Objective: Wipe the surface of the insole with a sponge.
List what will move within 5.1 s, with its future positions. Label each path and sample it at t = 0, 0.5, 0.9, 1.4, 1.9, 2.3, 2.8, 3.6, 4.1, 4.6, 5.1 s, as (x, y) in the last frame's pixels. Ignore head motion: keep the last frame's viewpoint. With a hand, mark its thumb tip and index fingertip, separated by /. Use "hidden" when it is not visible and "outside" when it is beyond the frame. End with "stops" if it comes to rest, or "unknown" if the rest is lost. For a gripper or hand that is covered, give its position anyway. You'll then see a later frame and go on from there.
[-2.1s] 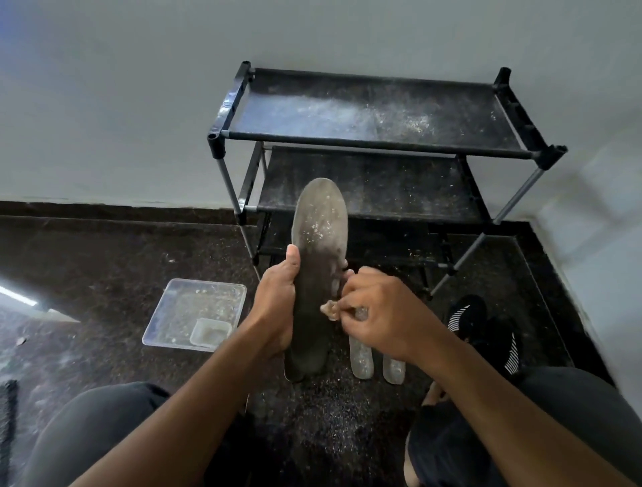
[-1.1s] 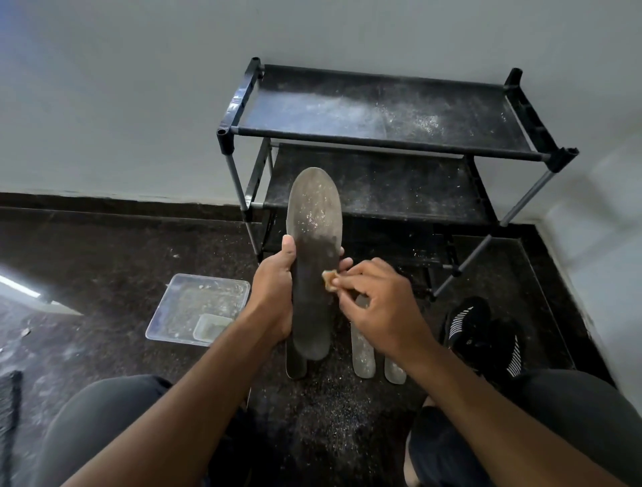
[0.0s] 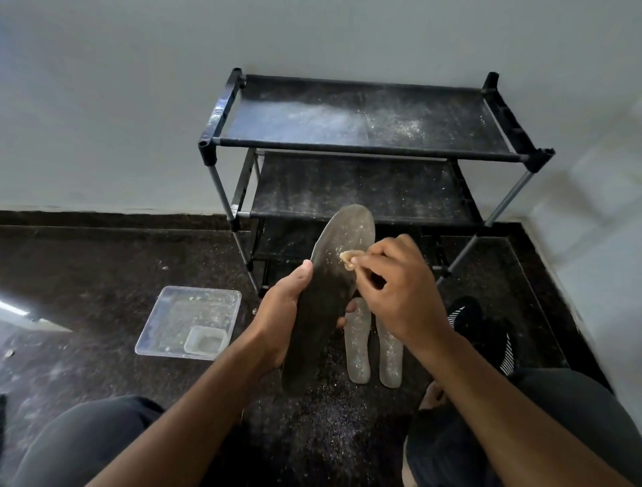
dark grey insole: (324, 293) (323, 302) (327, 310) (324, 310) (334, 312) (333, 305) (326, 304) (324, 303) (314, 292) (318, 294) (316, 303)
small beige sponge: (349, 259) (336, 273) (346, 262) (326, 268) (348, 242) (337, 252) (325, 272) (351, 257) (332, 285) (357, 260) (332, 292)
left hand: (308, 261)/(346, 277) (316, 263)/(352, 281) (324, 269)/(359, 281) (321, 266)/(359, 286) (329, 272)/(365, 299) (321, 270)/(358, 285) (319, 264)/(354, 280) (314, 254)/(355, 279) (304, 247)/(349, 273) (305, 250)/(349, 278) (310, 256)/(347, 283)
right hand: (359, 266)/(358, 263) (341, 284)/(336, 275) (352, 268)/(347, 260) (333, 272)/(329, 266) (354, 248)/(349, 238) (343, 260)/(339, 255) (334, 279)/(331, 275) (356, 266)/(353, 259) (347, 284)/(343, 281) (363, 269)/(357, 259) (340, 290)/(342, 296)

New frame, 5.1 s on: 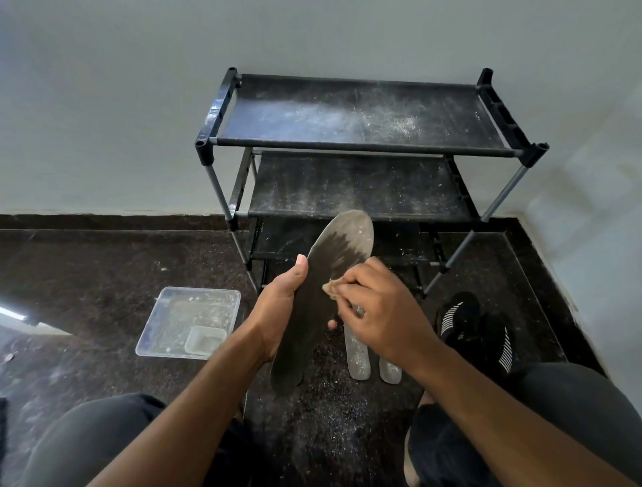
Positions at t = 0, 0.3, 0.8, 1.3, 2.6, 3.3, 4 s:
dark grey insole: (315, 299) (325, 305) (323, 309) (326, 307) (336, 316) (331, 310) (324, 306)
small beige sponge: (331, 288) (357, 253) (335, 279) (347, 259) (383, 231) (376, 239) (360, 255)
left hand: (309, 253)/(346, 280) (322, 259)/(360, 286) (321, 262)/(358, 288) (321, 261)/(360, 282) (336, 269)/(371, 288) (328, 263)/(366, 274) (322, 259)/(361, 287)
right hand: (339, 287)/(341, 292) (366, 256)/(369, 256) (344, 280)/(345, 283) (355, 262)/(355, 256) (392, 235)/(391, 234) (382, 243)/(382, 242) (368, 254)/(370, 257)

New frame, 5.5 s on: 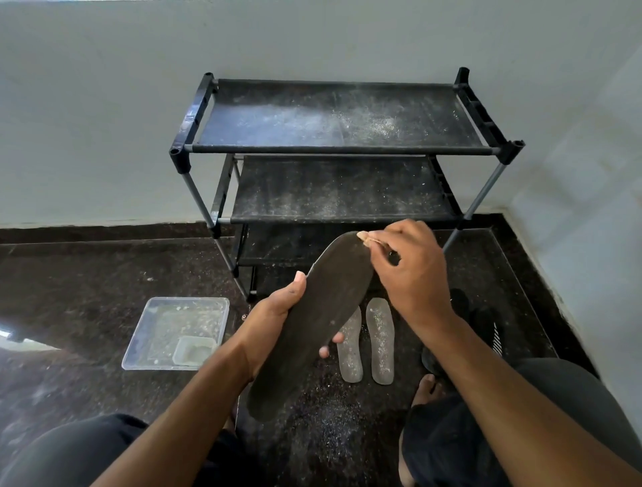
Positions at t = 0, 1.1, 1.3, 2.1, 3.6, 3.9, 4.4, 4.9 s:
dark grey insole: (312, 320) (308, 327) (310, 321) (296, 310) (306, 312) (308, 312) (312, 324) (309, 325)
small beige sponge: (363, 237) (311, 276) (351, 242) (307, 290) (337, 249) (348, 244) (350, 243) (326, 265)
left hand: (309, 269)/(352, 298) (312, 275)/(347, 304) (311, 272)/(347, 301) (285, 265)/(312, 276) (297, 268)/(325, 278) (299, 270)/(327, 278) (312, 278)/(337, 280) (306, 278)/(335, 297)
right hand: (371, 240)/(373, 234) (320, 275)/(320, 276) (354, 245)/(354, 244) (308, 290)/(316, 296) (344, 251)/(347, 250) (355, 245)/(357, 244) (356, 246)/(357, 242) (332, 265)/(336, 270)

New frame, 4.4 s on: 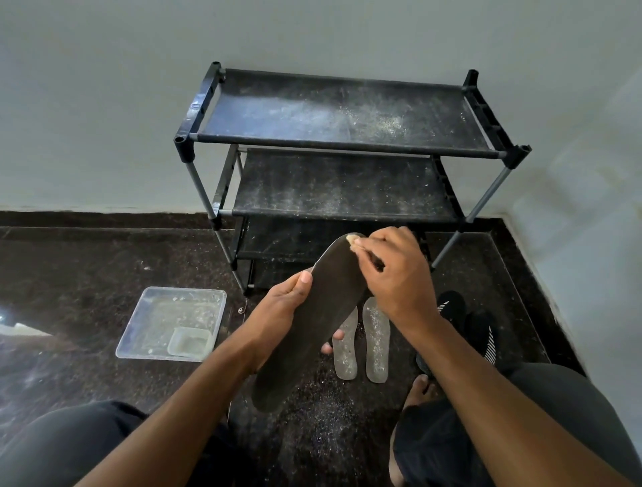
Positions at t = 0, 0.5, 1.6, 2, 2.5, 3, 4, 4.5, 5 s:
dark grey insole: (312, 319) (309, 321) (294, 274) (285, 264) (283, 260) (276, 257) (258, 252) (265, 251) (267, 253)
small beige sponge: (353, 240) (329, 261) (284, 305) (275, 319) (276, 316) (270, 318) (278, 339) (268, 336) (291, 305)
left hand: (314, 273)/(339, 277) (308, 272)/(336, 293) (274, 250)/(318, 271) (259, 243)/(312, 262) (257, 240)/(308, 251) (245, 240)/(298, 243) (228, 241)/(280, 233) (233, 239)/(285, 234) (237, 240)/(288, 238)
right hand: (359, 243)/(360, 240) (334, 261)/(338, 266) (290, 297)/(297, 304) (279, 319)/(285, 323) (282, 314)/(285, 312) (279, 314)/(280, 311) (285, 333)/(297, 342) (277, 332)/(290, 344) (297, 303)/(303, 309)

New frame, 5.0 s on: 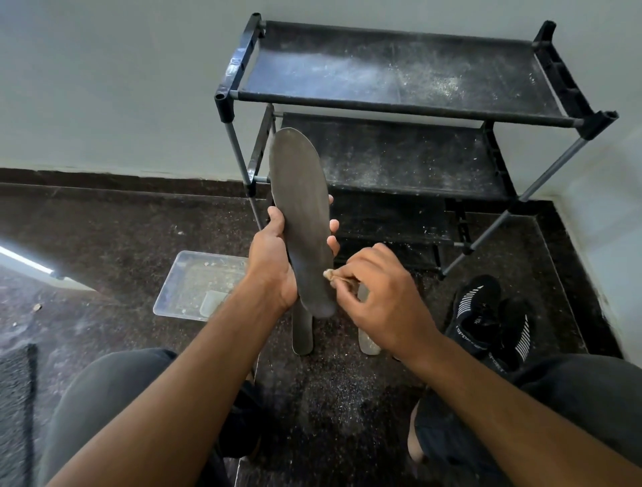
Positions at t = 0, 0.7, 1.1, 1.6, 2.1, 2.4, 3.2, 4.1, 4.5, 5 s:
dark grey insole: (306, 221) (326, 235) (340, 252) (348, 262) (346, 273) (354, 270) (362, 285) (362, 294) stops
small beige sponge: (330, 275) (336, 268) (347, 258) (363, 236) (362, 245) (402, 212) (420, 208) (411, 212) (405, 218) (398, 222)
left hand: (276, 206)/(328, 207) (293, 212)/(344, 229) (323, 220)/(358, 245) (334, 222)/(375, 251) (344, 226)/(377, 258) (346, 225)/(383, 258) (367, 246)/(386, 270) (370, 251)/(389, 271) (372, 254)/(391, 277) (373, 252)/(387, 284)
right hand: (337, 274)/(342, 281) (342, 265)/(352, 281) (355, 251)/(365, 268) (369, 241)/(369, 233) (369, 250)/(369, 247) (404, 219)/(406, 214) (421, 215)/(423, 211) (412, 220)/(412, 217) (409, 223)/(406, 221) (405, 228)/(401, 225)

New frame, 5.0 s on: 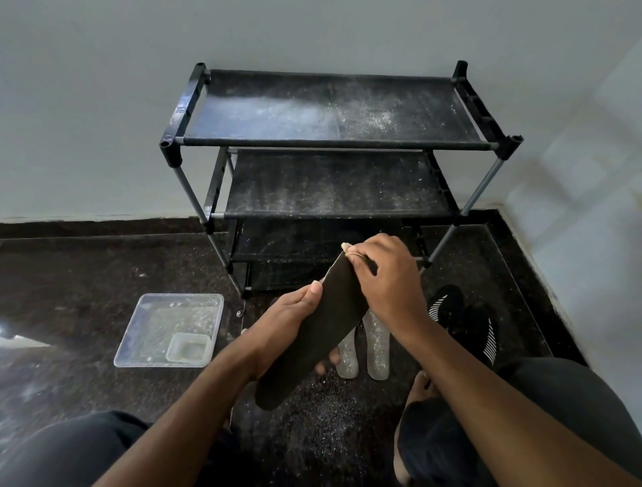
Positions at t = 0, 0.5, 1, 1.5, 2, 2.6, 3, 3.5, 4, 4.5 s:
dark grey insole: (321, 325) (318, 320) (302, 302) (300, 300) (289, 283) (280, 274) (273, 270) (277, 268) (275, 267) (299, 301)
small beige sponge: (347, 248) (361, 243) (322, 266) (318, 277) (280, 332) (283, 313) (266, 353) (264, 353) (319, 281) (327, 311)
left hand: (323, 280)/(342, 310) (319, 273)/(348, 293) (291, 256)/(332, 284) (291, 259)/(329, 284) (265, 253)/(308, 274) (255, 251)/(307, 264) (250, 248)/(306, 258) (252, 252)/(307, 260) (244, 249)/(288, 254) (274, 274)/(294, 281)
right hand: (354, 253)/(350, 251) (363, 247)/(363, 248) (330, 269)/(330, 265) (324, 279)/(323, 275) (285, 331)/(286, 326) (286, 317)/(285, 308) (274, 348)/(273, 350) (272, 341)/(270, 342) (326, 275)/(323, 280) (315, 292)/(319, 309)

